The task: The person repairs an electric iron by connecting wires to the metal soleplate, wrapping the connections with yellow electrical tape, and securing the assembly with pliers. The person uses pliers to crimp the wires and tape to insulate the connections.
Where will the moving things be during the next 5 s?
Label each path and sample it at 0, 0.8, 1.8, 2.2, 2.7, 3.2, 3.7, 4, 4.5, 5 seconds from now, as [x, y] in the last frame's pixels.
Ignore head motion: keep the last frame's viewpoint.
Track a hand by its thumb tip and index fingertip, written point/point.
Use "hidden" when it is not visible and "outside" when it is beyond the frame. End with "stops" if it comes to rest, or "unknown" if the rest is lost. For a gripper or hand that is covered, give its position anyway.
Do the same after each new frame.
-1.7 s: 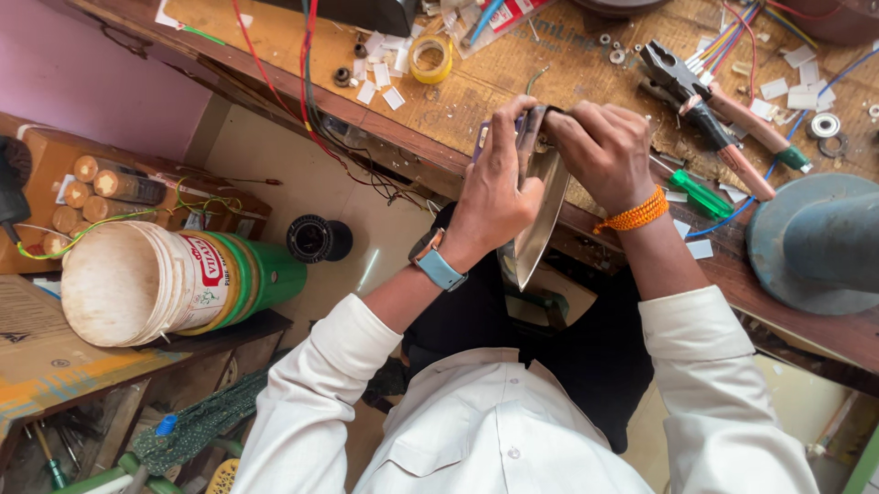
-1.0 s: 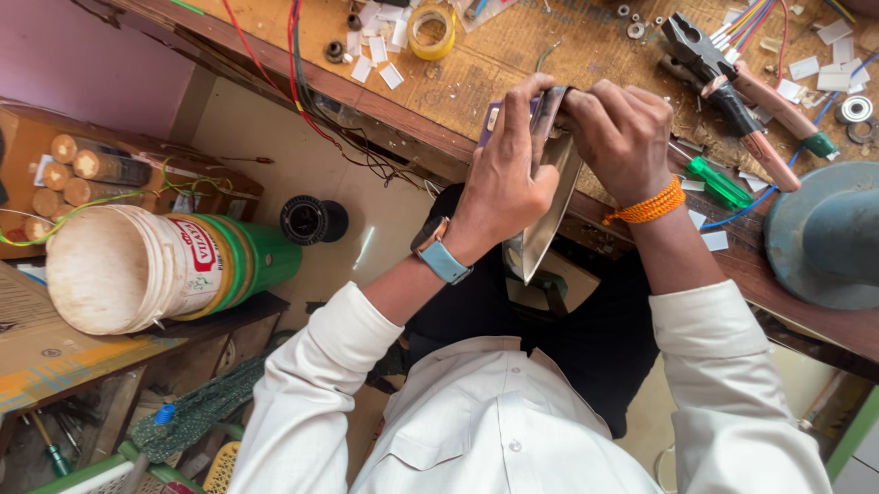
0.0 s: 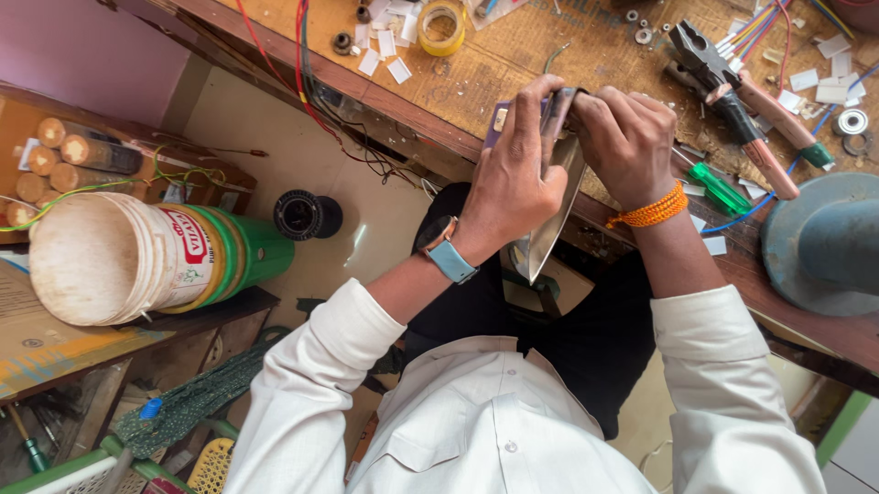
pliers with pink handles: [735, 96] [735, 96] [824, 83] [765, 150] [671, 143] [654, 138] [648, 137] [643, 132] [646, 153] [641, 148]
left hand: [545, 161]/[550, 75] [545, 164]/[550, 78] [556, 150]/[557, 76] [555, 167]/[560, 90] [547, 168]/[546, 88] [540, 168]/[540, 90] [536, 167]/[537, 93] [533, 170]/[533, 95] [538, 165]/[543, 84] [538, 177]/[537, 98]
right hand: [571, 110]/[579, 99] [573, 114]/[581, 104] [754, 114]/[780, 81] [714, 218]/[731, 174] [712, 204]/[743, 111] [746, 180]/[736, 119] [743, 168]/[727, 107] [741, 137]/[731, 92] [681, 197]/[682, 165] [714, 179]/[696, 115]

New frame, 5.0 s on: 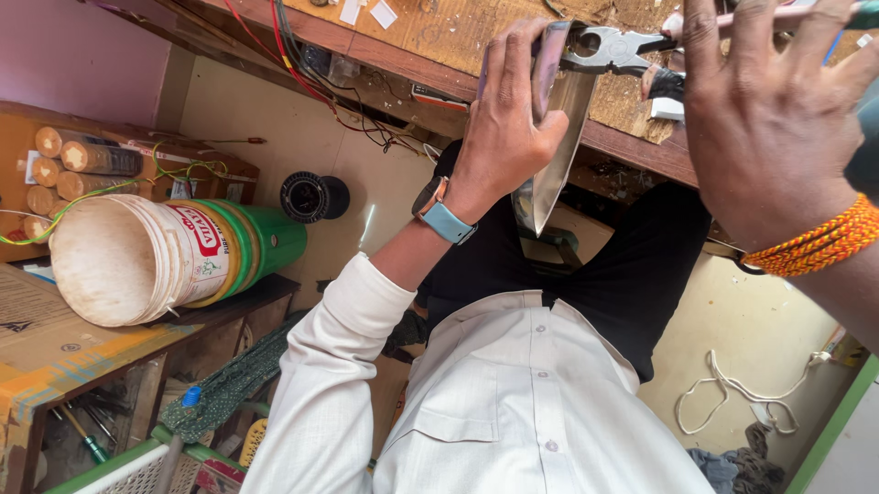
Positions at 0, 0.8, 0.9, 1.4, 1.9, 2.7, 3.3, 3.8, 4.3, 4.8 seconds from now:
pliers with pink handles: [662, 55] [652, 71] [654, 71] [659, 59] [660, 62] [656, 58] [651, 62] [652, 63] [664, 65] [665, 65]
left hand: [547, 111]/[539, 18] [542, 115]/[518, 17] [543, 113]/[523, 14] [546, 117]/[542, 21] [546, 118]/[541, 22] [541, 112]/[537, 20] [536, 113]/[532, 19] [539, 116]/[535, 21] stops
right hand: [746, 81]/[724, 5] [694, 127]/[684, 97] [714, 117]/[701, 88] [749, 84]/[739, 15] [745, 69]/[775, 30] [732, 79]/[731, 24] [717, 78]/[724, 26] [701, 72]/[737, 40] [725, 91]/[726, 10] [741, 111]/[724, 18]

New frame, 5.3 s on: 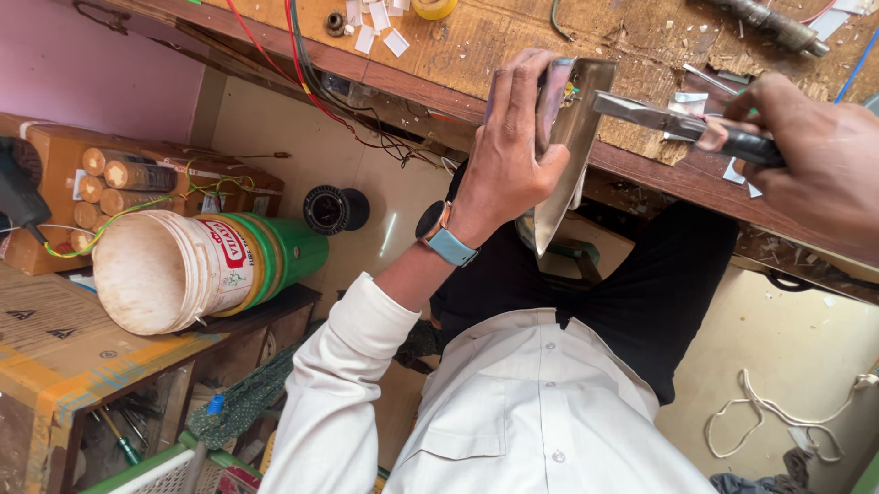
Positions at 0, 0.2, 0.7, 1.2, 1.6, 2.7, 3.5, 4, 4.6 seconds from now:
pliers with pink handles: [703, 132] [704, 96] [682, 79] [674, 73] [659, 65] hidden [690, 120] [673, 117] [658, 112]
left hand: [553, 143]/[548, 48] [552, 147]/[550, 52] [550, 146]/[547, 53] [547, 139]/[541, 50] [546, 133]/[530, 55] [538, 143]/[505, 62] [539, 145]/[531, 60] [540, 155]/[535, 61] [544, 157]/[534, 67]
right hand: [751, 166]/[742, 117] [779, 124]/[759, 35] [812, 115]/[810, 21] [806, 97]/[789, 29] [797, 87]/[780, 43] [686, 159]/[688, 130] [729, 156]/[732, 74] [748, 173]/[755, 93] [735, 150]/[773, 93]

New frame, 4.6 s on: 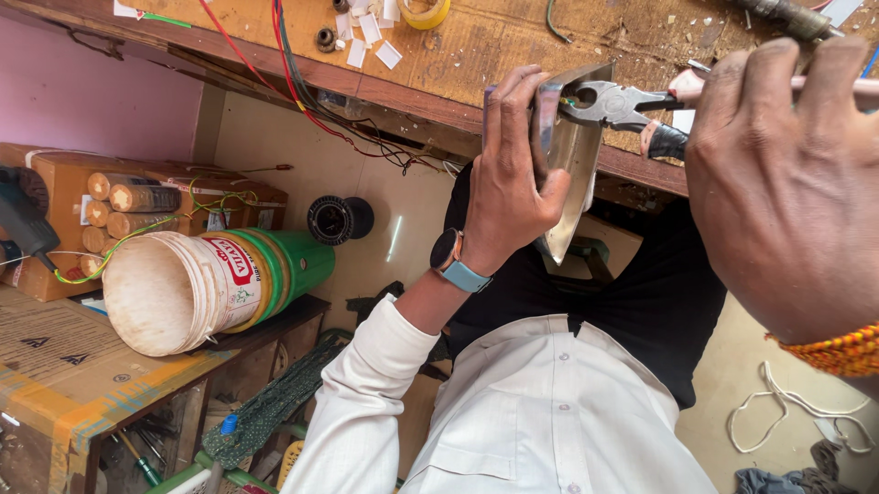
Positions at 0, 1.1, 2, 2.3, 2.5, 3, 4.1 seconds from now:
pliers with pink handles: [666, 113] [666, 109] [653, 115] [655, 111] [652, 113] [652, 126] [664, 229]
left hand: [548, 164]/[533, 73] [543, 164]/[535, 71] [547, 160]/[528, 65] [544, 163]/[529, 71] [544, 168]/[527, 76] [542, 174]/[527, 93] [564, 132]/[514, 67]
right hand: [751, 149]/[790, 88] [744, 150]/[747, 61] [734, 129]/[738, 84] [742, 117]/[746, 80] [741, 113]/[750, 77] [733, 136]/[764, 111] [729, 283]/[707, 186]

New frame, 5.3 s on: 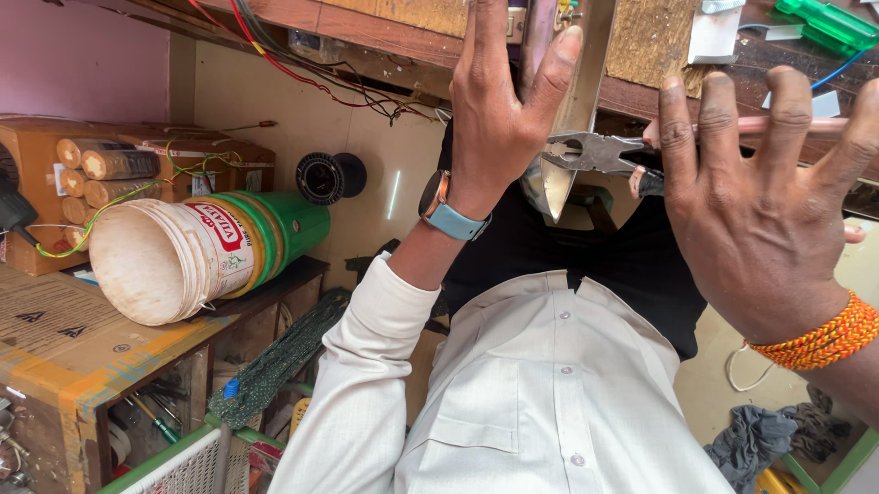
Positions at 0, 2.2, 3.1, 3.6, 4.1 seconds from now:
metal iron cover with purple handle: [560, 96] [523, 63] [526, 124] [510, 181] [319, 369]
pliers with pink handles: [646, 156] hidden outside stops
left hand: [574, 49]/outside outside outside [489, 215]/[485, 160] [246, 377]/[235, 369]

